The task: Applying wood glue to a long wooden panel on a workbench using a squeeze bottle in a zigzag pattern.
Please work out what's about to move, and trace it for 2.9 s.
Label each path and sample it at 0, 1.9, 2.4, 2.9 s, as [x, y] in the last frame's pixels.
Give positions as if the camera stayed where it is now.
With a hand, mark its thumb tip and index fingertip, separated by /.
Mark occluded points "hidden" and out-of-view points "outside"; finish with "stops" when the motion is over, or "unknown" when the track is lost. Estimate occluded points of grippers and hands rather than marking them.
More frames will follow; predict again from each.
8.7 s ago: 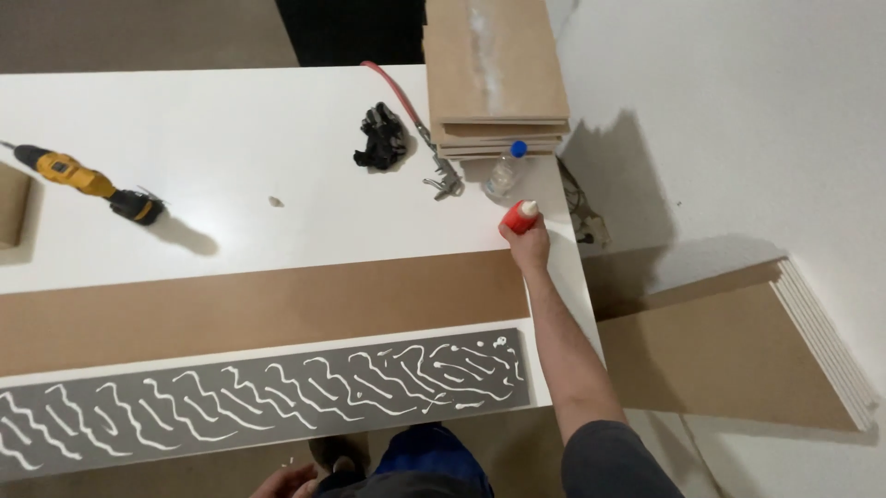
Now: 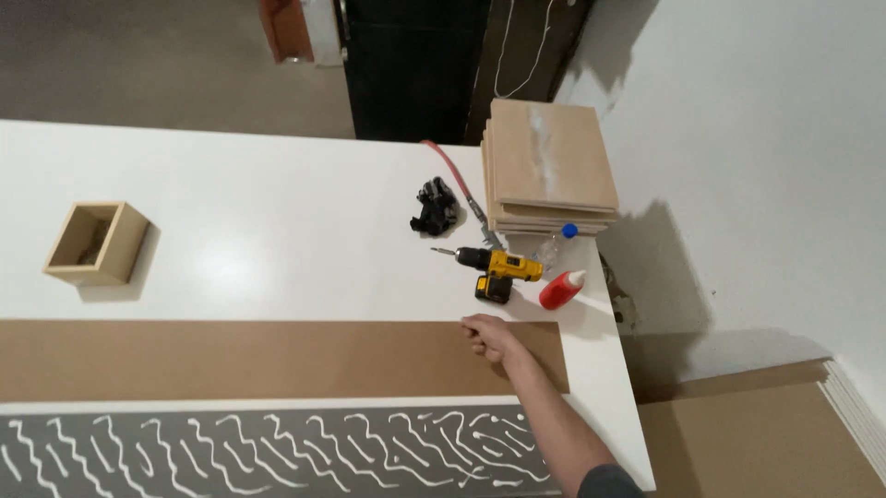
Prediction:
right hand: [461, 320]/[461, 324] outside [595, 417]/[590, 416] [598, 339]/[588, 367]

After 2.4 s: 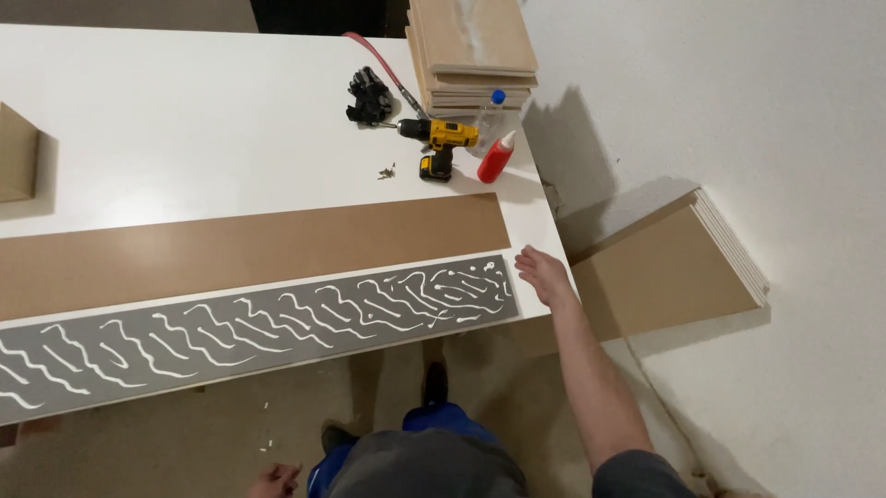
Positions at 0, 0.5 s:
left hand: [305, 461]/[298, 471] [345, 455]/[342, 466]
right hand: [526, 247]/[522, 254] [523, 185]/[517, 220]

